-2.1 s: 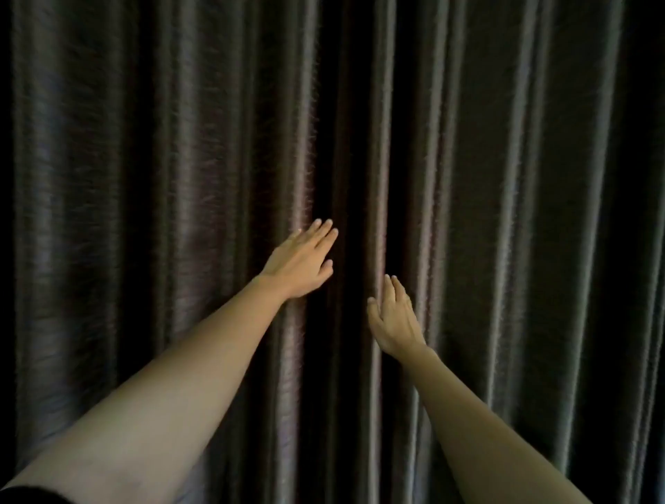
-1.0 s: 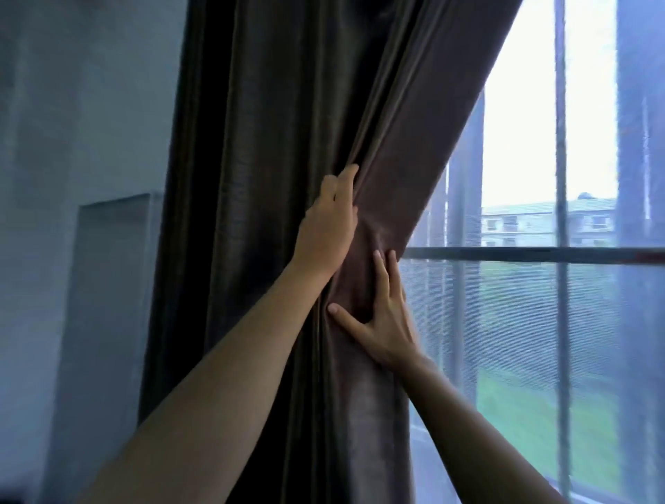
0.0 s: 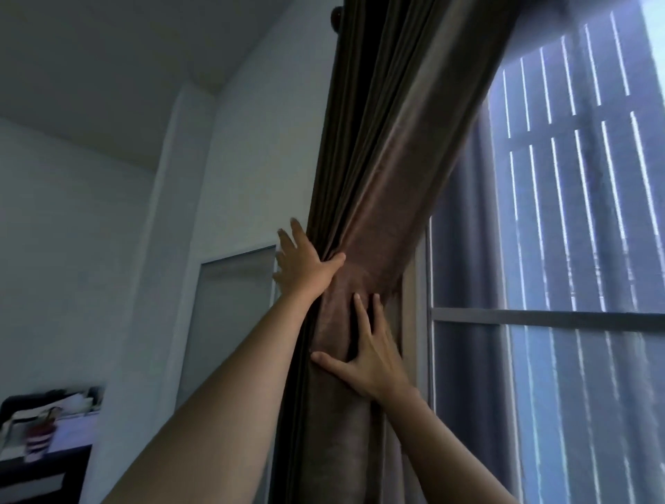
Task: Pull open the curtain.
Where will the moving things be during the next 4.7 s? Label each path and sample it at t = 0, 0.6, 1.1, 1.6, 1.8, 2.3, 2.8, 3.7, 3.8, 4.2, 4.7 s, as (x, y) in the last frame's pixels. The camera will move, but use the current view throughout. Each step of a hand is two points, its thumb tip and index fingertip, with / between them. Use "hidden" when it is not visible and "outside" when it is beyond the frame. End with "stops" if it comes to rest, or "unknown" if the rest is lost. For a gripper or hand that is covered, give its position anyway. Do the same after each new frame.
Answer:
brown curtain panel: (369, 229) (358, 245) (332, 226) (366, 243) (419, 235) (546, 405) hidden hidden hidden hidden hidden
left hand: (341, 257)/(291, 222) (335, 308)/(322, 296) (306, 300)/(302, 305) (369, 321)/(311, 263) (453, 319)/(415, 232) unknown
right hand: (311, 358)/(355, 292) (350, 228)/(378, 192) (306, 221)/(331, 192) (374, 223)/(394, 190) (486, 207)/(501, 162) unknown

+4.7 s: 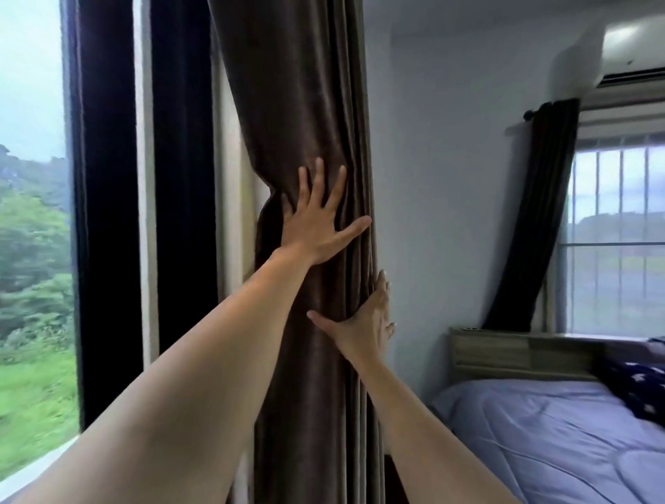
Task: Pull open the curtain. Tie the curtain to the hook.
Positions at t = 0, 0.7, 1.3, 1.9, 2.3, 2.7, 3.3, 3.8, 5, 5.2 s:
brown curtain panel: (317, 249) (350, 249) (430, 263) (484, 324) (495, 397) (499, 441) (534, 438) (492, 432) (491, 472) (493, 472)
left hand: (368, 219)/(340, 167) (382, 221)/(360, 185) (394, 252)/(361, 224) (350, 366)/(325, 352) outside/(313, 471) outside/(356, 488) (367, 459)/(315, 443) (311, 480)/(324, 464) (322, 490)/(306, 482) (329, 490)/(303, 484)
right hand: (308, 312)/(384, 270) (347, 282)/(391, 258) (391, 319)/(367, 300) (404, 351)/(335, 364) (421, 428)/(334, 435) (403, 457)/(338, 487) (412, 382)/(398, 350) outside/(330, 474) outside outside

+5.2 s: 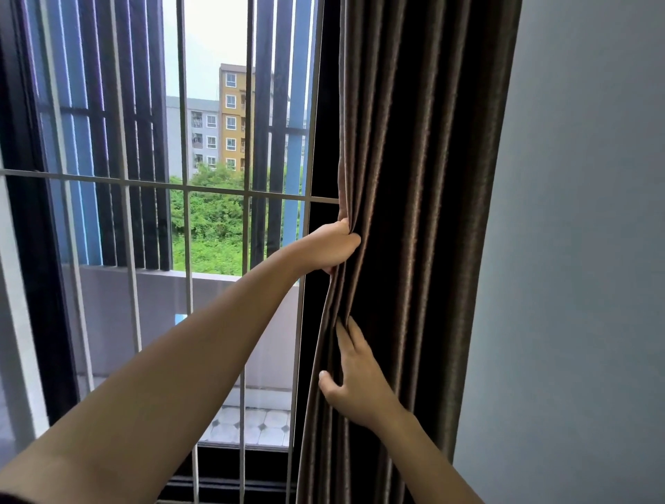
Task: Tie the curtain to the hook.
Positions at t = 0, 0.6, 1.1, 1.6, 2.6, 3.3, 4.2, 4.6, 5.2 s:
brown curtain panel: (410, 255) (409, 259) (410, 259) (412, 265) (414, 278) (379, 275) (383, 237) (377, 230) (368, 240)
left hand: (351, 240)/(355, 241) (364, 245)/(371, 242) (384, 247)/(377, 242) (370, 246)/(368, 242) (388, 255)/(380, 239) (412, 268)/(387, 257) (362, 282)/(366, 264) (342, 264)/(343, 251) (338, 266)/(325, 260)
right hand: (318, 368)/(335, 312) (353, 329)/(368, 294) (330, 373)/(342, 319) (389, 307)/(418, 272) (438, 292)/(475, 257) (367, 365)/(360, 318) (430, 219)/(373, 235) (426, 224)/(394, 237) (414, 246)/(397, 249)

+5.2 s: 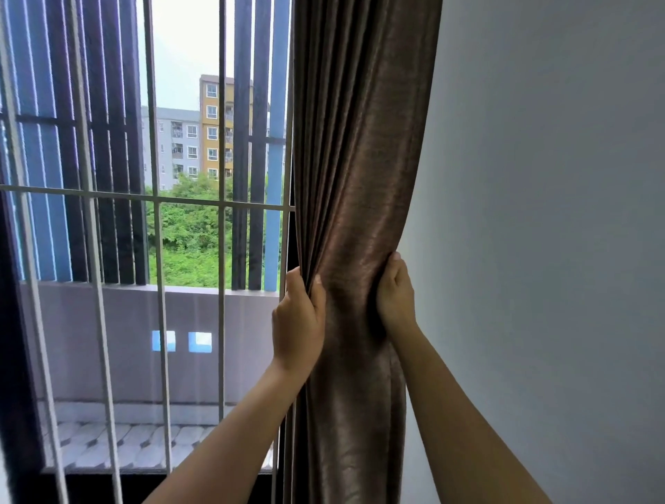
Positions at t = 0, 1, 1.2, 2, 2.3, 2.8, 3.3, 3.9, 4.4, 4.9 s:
brown curtain panel: (348, 249) (358, 259) (358, 265) (371, 275) (373, 278) (465, 304) (473, 307) (381, 308) (364, 307) (370, 295)
brown fabric tieback: hidden hidden hidden (389, 409) (389, 409) (389, 409) (400, 402) (320, 373) (279, 479) outside
left hand: (317, 277)/(304, 271) (327, 274)/(319, 273) (328, 272)/(325, 265) (359, 277)/(353, 280) (366, 282)/(359, 287) (363, 374)/(367, 374) (371, 377)/(374, 385) (346, 373)/(328, 380) (333, 392)/(312, 400) (385, 401)/(384, 401)
right hand: (395, 254)/(378, 257) (388, 294)/(381, 284) (391, 301)/(369, 288) (304, 328)/(365, 286) (327, 338)/(366, 295) (441, 345)/(454, 312) (447, 338)/(453, 315) (358, 344)/(377, 304) (338, 320)/(387, 279) (345, 303)/(370, 275)

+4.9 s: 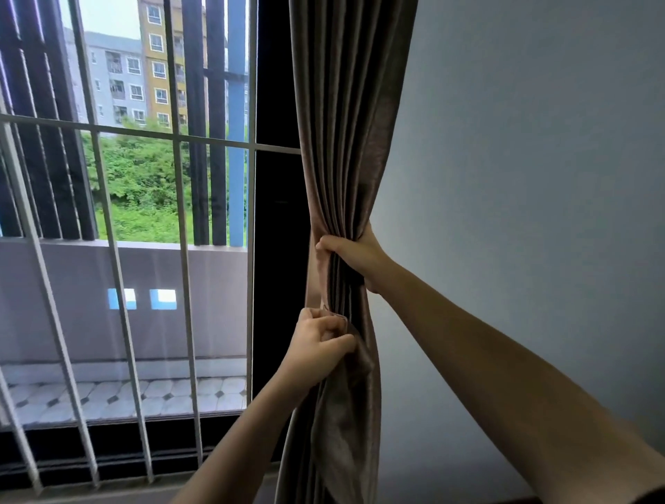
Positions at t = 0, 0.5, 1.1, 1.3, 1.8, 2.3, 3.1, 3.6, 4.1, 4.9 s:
brown curtain panel: (343, 239) (336, 226) (334, 222) (339, 218) (338, 228) (338, 225) (344, 224) (347, 230) (339, 223) (322, 231)
brown fabric tieback: (343, 400) (377, 362) (435, 324) (409, 303) (403, 288) (397, 278) (412, 278) (384, 290) (380, 294) (351, 299)
left hand: (356, 338)/(356, 338) (352, 328)/(345, 315) (376, 300)/(319, 276) (367, 296)/(332, 290) (366, 299)/(336, 292) (365, 301)/(336, 289) (368, 301)/(343, 285) (331, 295)/(338, 280) (331, 301)/(337, 283) (273, 264)/(280, 265)
right hand: (318, 246)/(343, 220) (310, 235)/(325, 219) (304, 229)/(325, 219) (316, 236)/(325, 226) (368, 304)/(356, 290) (368, 302)/(371, 300) (357, 269)/(356, 251) (361, 297)/(342, 296) (355, 302)/(332, 294) (313, 326)/(318, 292)

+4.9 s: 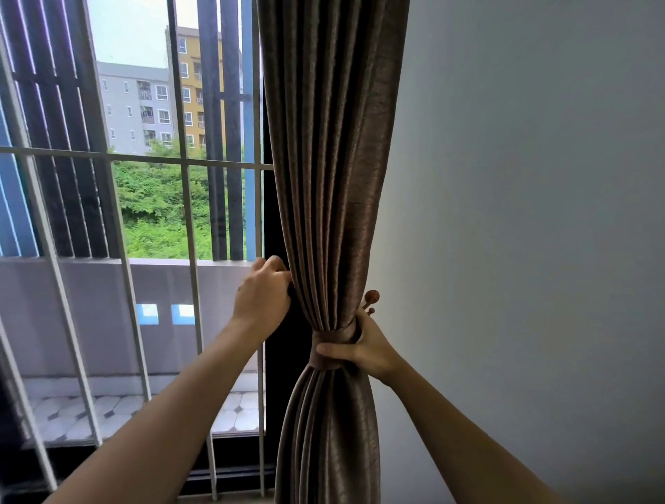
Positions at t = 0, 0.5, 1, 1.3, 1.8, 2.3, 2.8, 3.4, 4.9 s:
brown curtain panel: (328, 249) (329, 256) (336, 262) (337, 266) (351, 259) (343, 270) (330, 277) (324, 282) (321, 276)
brown fabric tieback: (330, 346) (329, 346) (330, 342) (332, 341) (336, 332) (332, 319) (320, 322) (305, 327) (347, 319)
left hand: (279, 285)/(287, 285) (260, 297)/(269, 285) (248, 332)/(266, 336) (278, 313)/(271, 318) (308, 299)/(308, 294) (303, 302)/(299, 302) (263, 287)/(250, 290) (281, 346)/(261, 357) (333, 312)/(333, 332)
right hand: (320, 350)/(325, 313) (319, 350)/(327, 312) (323, 353)/(337, 307) (316, 353)/(340, 302) (330, 331)/(362, 292) (325, 318)/(380, 282) (315, 327)/(354, 283) (310, 340)/(337, 297) (379, 316)/(370, 309)

